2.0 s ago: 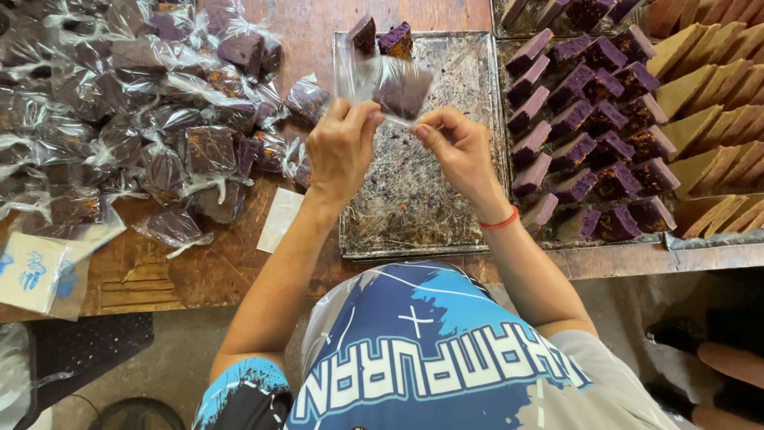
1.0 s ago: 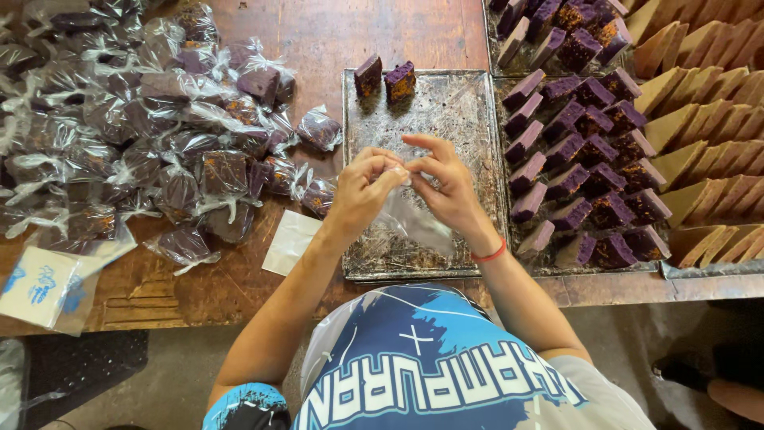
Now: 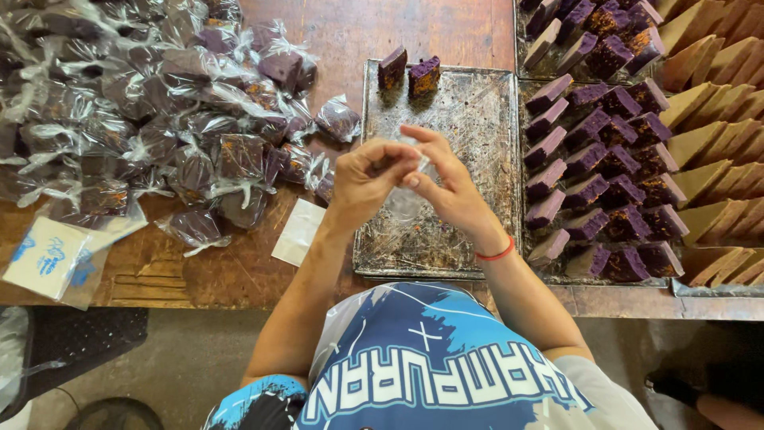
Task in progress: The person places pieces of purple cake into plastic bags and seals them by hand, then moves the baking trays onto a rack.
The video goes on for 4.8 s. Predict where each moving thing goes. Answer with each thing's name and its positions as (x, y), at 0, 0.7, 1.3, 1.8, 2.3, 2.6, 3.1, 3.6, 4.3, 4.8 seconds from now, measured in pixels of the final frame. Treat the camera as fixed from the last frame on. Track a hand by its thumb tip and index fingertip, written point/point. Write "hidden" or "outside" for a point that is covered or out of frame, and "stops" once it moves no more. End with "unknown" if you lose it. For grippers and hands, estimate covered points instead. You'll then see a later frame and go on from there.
purple cake slice: (424, 78) (424, 78) (415, 78) (400, 140) (388, 154) (412, 156) (431, 171) (417, 116) (421, 165) (423, 159)
clear plastic bag: (406, 191) (402, 142) (370, 146) (415, 126) (389, 141) (407, 144) (431, 164) (415, 116) (421, 161) (425, 156)
left hand: (412, 165)/(416, 152) (392, 159)/(388, 138) (359, 150)/(357, 131) (389, 151)/(392, 113) (375, 154)/(378, 116) (383, 148)/(375, 122) (398, 131)/(397, 126) (380, 133)/(378, 142) (433, 154)/(435, 153) (393, 143)/(393, 134)
right hand: (407, 179)/(409, 147) (417, 158)/(423, 159) (424, 84)/(426, 65) (407, 158)/(406, 138) (398, 164)/(415, 158) (428, 145)/(436, 150) (452, 131)/(447, 128) (434, 140)/(433, 140) (395, 174)/(397, 143) (428, 173)/(446, 131)

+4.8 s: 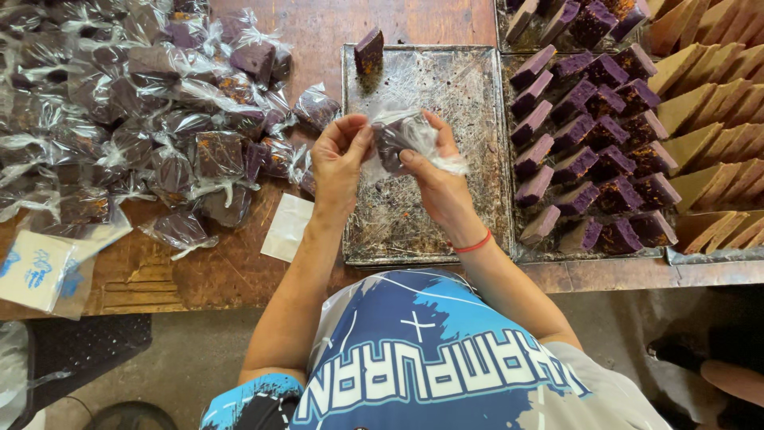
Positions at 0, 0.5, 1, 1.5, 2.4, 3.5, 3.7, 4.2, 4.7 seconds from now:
purple cake slice: (399, 143) (403, 126) (388, 159) (405, 183) (406, 182) (383, 176) (384, 175) (313, 183) (313, 183)
clear plastic bag: (402, 140) (405, 125) (392, 155) (404, 168) (403, 175) (384, 169) (384, 169) (311, 180) (311, 180)
small stack of plastic bags: (288, 227) (288, 227) (288, 227) (288, 227) (288, 227) (288, 227) (288, 227) (296, 230) (312, 240)
left hand: (369, 129)/(369, 119) (366, 123)/(364, 112) (389, 128)/(394, 115) (384, 164)/(388, 141) (393, 154)/(404, 159) (386, 153)/(386, 152) (360, 145)/(361, 152) (310, 231)/(287, 214) (281, 166)/(298, 164)
right hand: (406, 157)/(422, 113) (418, 140)/(419, 118) (425, 143)/(411, 131) (432, 127)/(433, 131) (404, 131)/(402, 125) (397, 150)/(392, 142) (403, 142)/(399, 138) (393, 175)/(389, 166) (372, 161)/(365, 140)

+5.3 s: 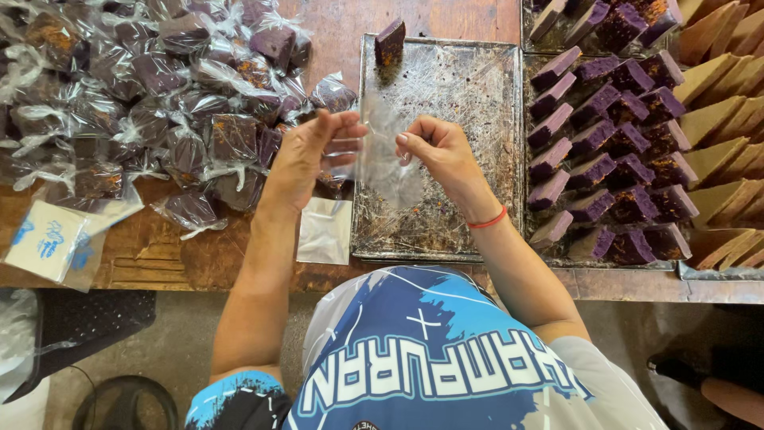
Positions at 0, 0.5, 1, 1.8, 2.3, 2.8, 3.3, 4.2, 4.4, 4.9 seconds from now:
purple cake slice: (389, 44) (389, 44) (389, 44) (389, 44) (389, 44) (391, 43) (384, 49) (391, 118) (392, 136) (401, 154)
clear plastic bag: (387, 149) (388, 158) (428, 100) (435, 124) (405, 108) (372, 116) (342, 109) (381, 104) (391, 118) (389, 106)
left hand: (306, 118)/(350, 118) (368, 139)/(371, 135) (354, 138)/(376, 128) (390, 132)/(390, 135) (402, 125)/(404, 127) (349, 127)/(332, 111) (331, 127)/(328, 98) (362, 113)/(358, 58) (361, 101)/(353, 83) (365, 97)/(354, 100)
right hand: (402, 138)/(404, 148) (386, 172)/(394, 166) (456, 106)/(447, 116) (462, 128)/(455, 131) (405, 138)/(413, 122) (390, 70)/(389, 47) (408, 54)/(409, 40) (383, 139)/(394, 134) (407, 104)/(410, 112) (416, 118)/(418, 112)

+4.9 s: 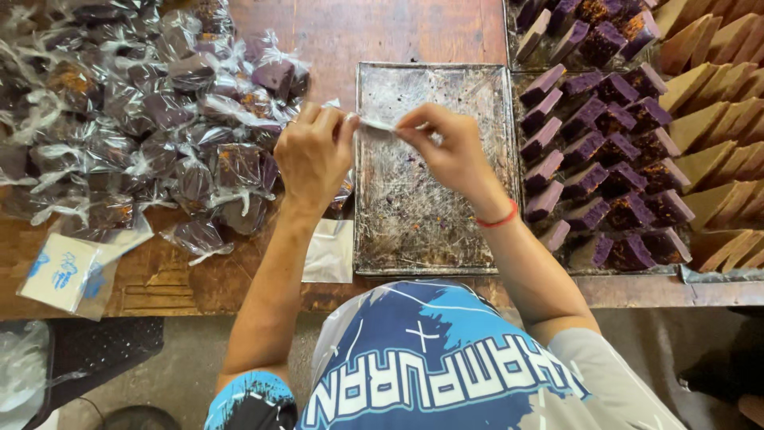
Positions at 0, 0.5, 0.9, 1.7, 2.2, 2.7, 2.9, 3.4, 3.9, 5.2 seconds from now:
purple cake slice: (389, 167) (398, 183) (376, 165) hidden hidden hidden hidden hidden hidden hidden
clear plastic bag: (376, 124) (398, 177) (381, 159) hidden hidden hidden hidden hidden hidden hidden
left hand: (354, 117)/(344, 120) (387, 156)/(380, 155) (376, 142)/(385, 147) (299, 149)/(298, 131) (383, 201)/(359, 171) (379, 208)/(357, 175) (377, 208)/(356, 178) (373, 214)/(354, 190) (366, 212)/(356, 193) (348, 201)/(345, 192)
right hand: (402, 134)/(403, 128) (388, 136)/(380, 136) (382, 158)/(378, 146) (489, 242)/(485, 234) (543, 280)/(552, 280) (545, 264)/(537, 267) (544, 261)/(532, 264) (552, 249)/(549, 254) (599, 215)/(598, 214) (557, 254)/(549, 246)

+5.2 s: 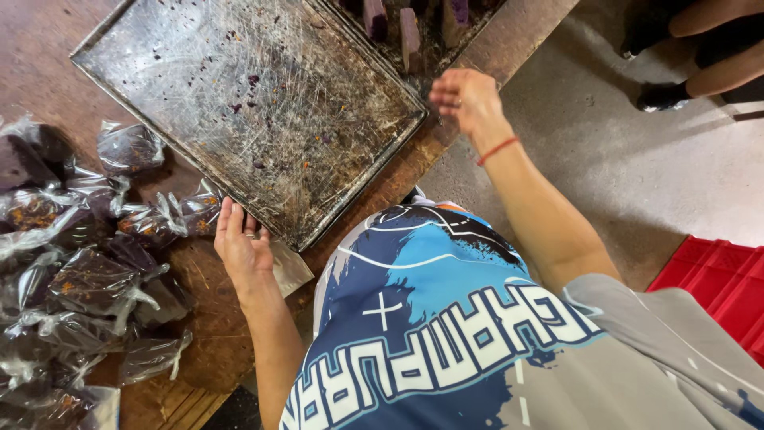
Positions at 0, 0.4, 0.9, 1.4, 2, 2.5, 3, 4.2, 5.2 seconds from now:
baking tray of purple cake slices: (418, 18) (418, 18) (418, 18) (418, 18) (418, 18) (418, 18) (418, 18) outside (498, 89)
left hand: (234, 205)/(225, 197) (238, 208)/(226, 196) (246, 217)/(235, 205) (248, 220)/(237, 207) (256, 200)/(243, 188) (254, 201)/(226, 190) (318, 13)/outside (444, 152)/(445, 149) (418, 216)/(410, 197)
right hand: (455, 72)/(444, 70) (440, 115)/(443, 113) (456, 102)/(458, 92) (446, 131)/(447, 121) (388, 164)/(389, 172) outside (488, 45)/(482, 40) (543, 103)/(536, 94) (528, 109)/(524, 88)

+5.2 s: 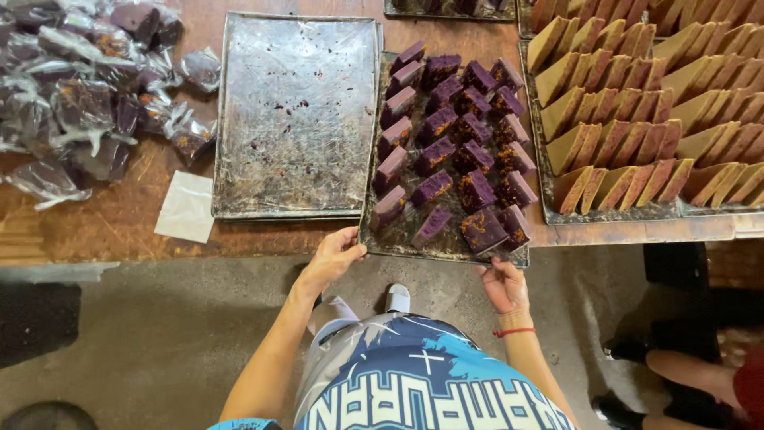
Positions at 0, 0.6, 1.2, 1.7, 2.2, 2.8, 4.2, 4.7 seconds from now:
small stack of plastic bags: (187, 207) (187, 207) (187, 207) (187, 207) (187, 207) (187, 207) (323, 103) (408, 87)
empty metal baking tray: (298, 117) (298, 117) (298, 117) (298, 95) (351, 109) (448, 111) hidden hidden
baking tray of purple cake slices: (449, 155) (384, 117) (298, 89) (303, 88) (359, 104) (459, 102) (477, 81) (477, 81)
left hand: (365, 250)/(372, 236) (294, 208)/(306, 193) (216, 73)/(227, 91) (219, 49)/(232, 72) (274, 69)/(280, 86) (386, 61)/(380, 73) (310, 90)/(309, 98) (404, 78)/(401, 58)
right hand: (496, 258)/(503, 242) (430, 228)/(448, 203) (372, 186)/(363, 193) (380, 192)/(394, 186) (436, 200)/(446, 192) (535, 195)/(532, 190) (452, 118)/(472, 99) (424, 89)/(433, 75)

